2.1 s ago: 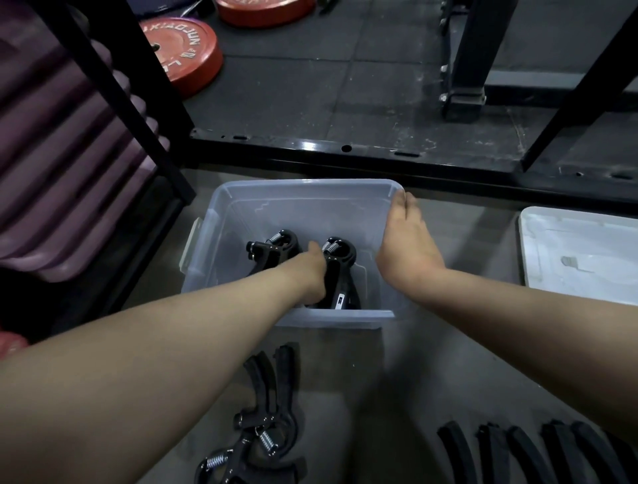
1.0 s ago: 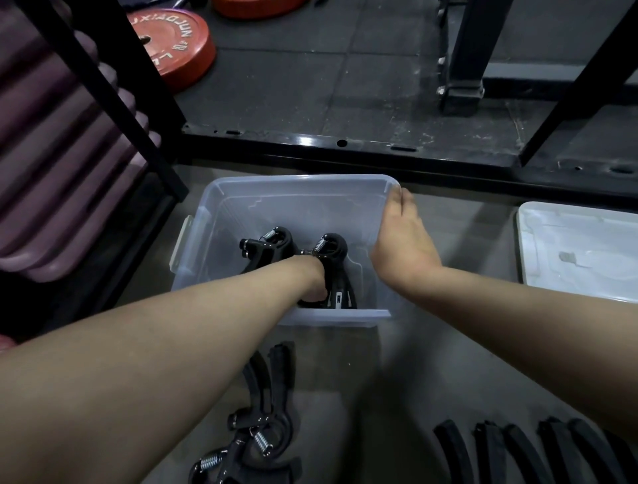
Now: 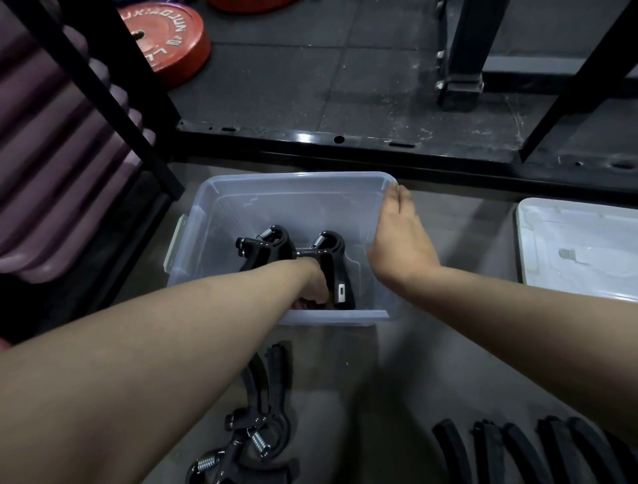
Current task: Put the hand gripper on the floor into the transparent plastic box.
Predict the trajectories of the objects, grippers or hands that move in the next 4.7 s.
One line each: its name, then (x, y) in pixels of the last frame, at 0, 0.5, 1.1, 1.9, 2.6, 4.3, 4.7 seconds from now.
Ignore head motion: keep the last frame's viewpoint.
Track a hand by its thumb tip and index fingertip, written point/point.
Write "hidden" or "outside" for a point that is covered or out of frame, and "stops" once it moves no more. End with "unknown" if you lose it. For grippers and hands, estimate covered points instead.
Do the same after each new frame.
black hand gripper: (330, 265) (330, 267) (331, 250) (329, 248) (321, 249) (326, 266) (325, 265)
left hand: (319, 302)/(317, 305) (322, 272)/(301, 284) (358, 284)/(349, 294) (341, 299)/(342, 294) (349, 291)/(344, 293) (310, 282)/(309, 285) unknown

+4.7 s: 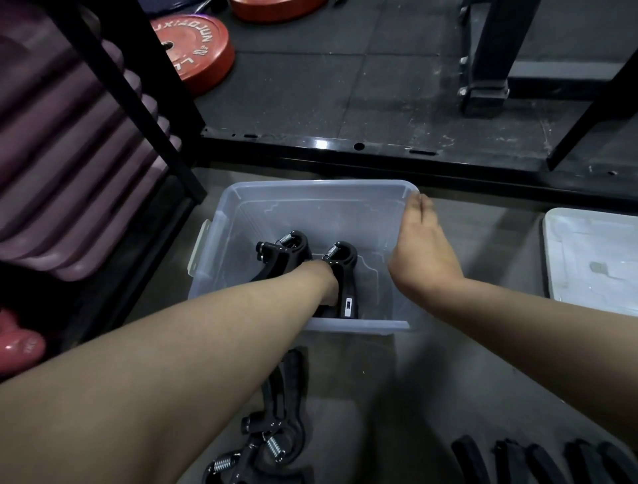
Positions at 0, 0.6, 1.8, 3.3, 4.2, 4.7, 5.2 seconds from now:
black hand gripper: (344, 272) (343, 271) (343, 269) (410, 295) stops
black hand gripper: (279, 409) (279, 409) (279, 409) (279, 409) (278, 420) (274, 403) (262, 395)
right hand: (397, 249)/(418, 188) (398, 247)/(419, 186) (390, 250)/(419, 187) (521, 281)/(508, 241) (495, 281)/(493, 244) stops

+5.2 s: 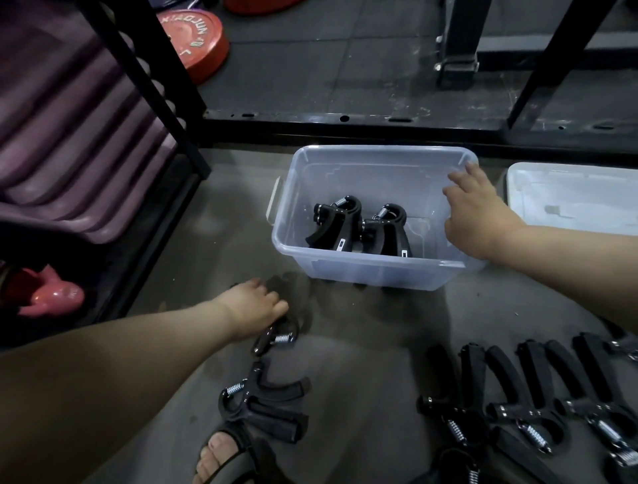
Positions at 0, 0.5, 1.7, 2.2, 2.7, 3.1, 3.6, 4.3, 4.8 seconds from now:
black hand gripper: (269, 324) (302, 268) (336, 214) (342, 224) (345, 222) (339, 225) stops
black hand gripper: (258, 403) (258, 403) (258, 403) (258, 403) (258, 403) (258, 403) (258, 403) (276, 431) (365, 287)
left hand: (269, 308)/(278, 301) (290, 257)/(278, 255) (319, 214)/(329, 202) (328, 231)/(323, 215) (330, 225)/(327, 215) (341, 227)/(354, 217) (278, 371)/(280, 351) (269, 422)/(285, 403) (356, 282)/(362, 280)
right hand: (455, 215)/(452, 188) (466, 224)/(453, 201) (445, 215)/(435, 203) (442, 213)/(430, 200) (443, 214)/(431, 202) (443, 214)/(435, 197) (416, 236)/(410, 232) (409, 228)/(410, 229) (422, 217)/(421, 218)

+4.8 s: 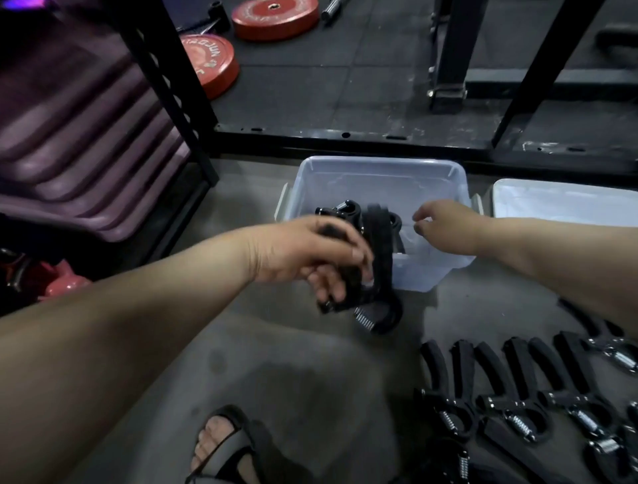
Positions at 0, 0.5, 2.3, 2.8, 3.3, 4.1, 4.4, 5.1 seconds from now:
black hand gripper: (341, 214) (341, 214) hidden (342, 224) (344, 226) (339, 219) stops
black hand gripper: (367, 274) (381, 199) (385, 221) (385, 221) (385, 221) (387, 230) stops
left hand: (360, 266)/(365, 264) (371, 199)/(385, 205) unknown
right hand: (417, 219)/(416, 221) (423, 204)/(420, 211) unknown

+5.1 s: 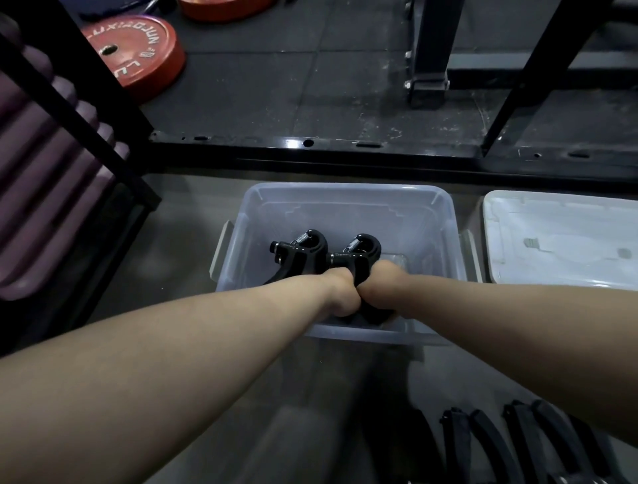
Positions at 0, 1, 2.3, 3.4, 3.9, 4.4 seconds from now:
black hand gripper: (512, 449) (512, 449) (512, 449) (515, 477) outside (525, 477)
left hand: (354, 301)/(350, 297) (372, 275)/(383, 290) (309, 287)/(319, 295) (306, 296)/(291, 314) (310, 306)/(297, 319) (272, 284)/(269, 263)
right hand: (355, 291)/(360, 293) (373, 267)/(350, 288) (393, 284)/(391, 294) outside/(490, 452) (539, 455)/(515, 451) (536, 472)/(493, 449)

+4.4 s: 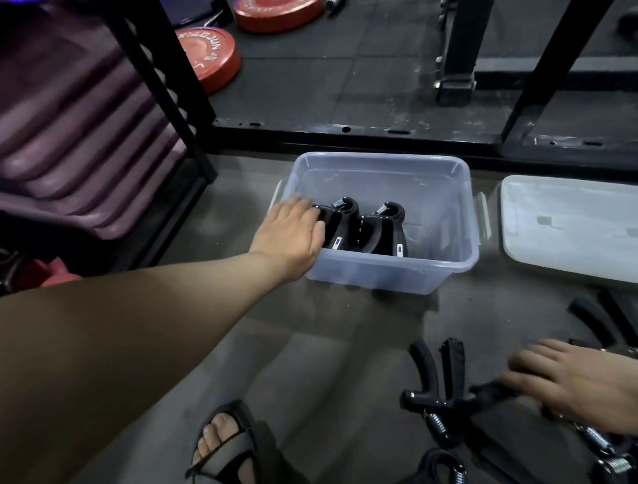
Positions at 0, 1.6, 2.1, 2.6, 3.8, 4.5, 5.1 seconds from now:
black hand gripper: (518, 387) (327, 215) (326, 216) (326, 216) (346, 216) stops
black hand gripper: (437, 395) (437, 395) (437, 395) (437, 395) (437, 395) (433, 390) (434, 354)
left hand: (318, 222)/(314, 211) (297, 203)/(295, 171) (296, 204)/(295, 173) (296, 203)/(295, 171) (345, 220)/(349, 188) (361, 231)/(355, 207) (387, 240)/(381, 218)
right hand: (529, 385)/(493, 366) (331, 226)/(347, 223) (331, 223)/(344, 214) (318, 238)/(344, 229) (416, 234)/(416, 230) (495, 398)/(456, 372) (457, 364)/(459, 359)

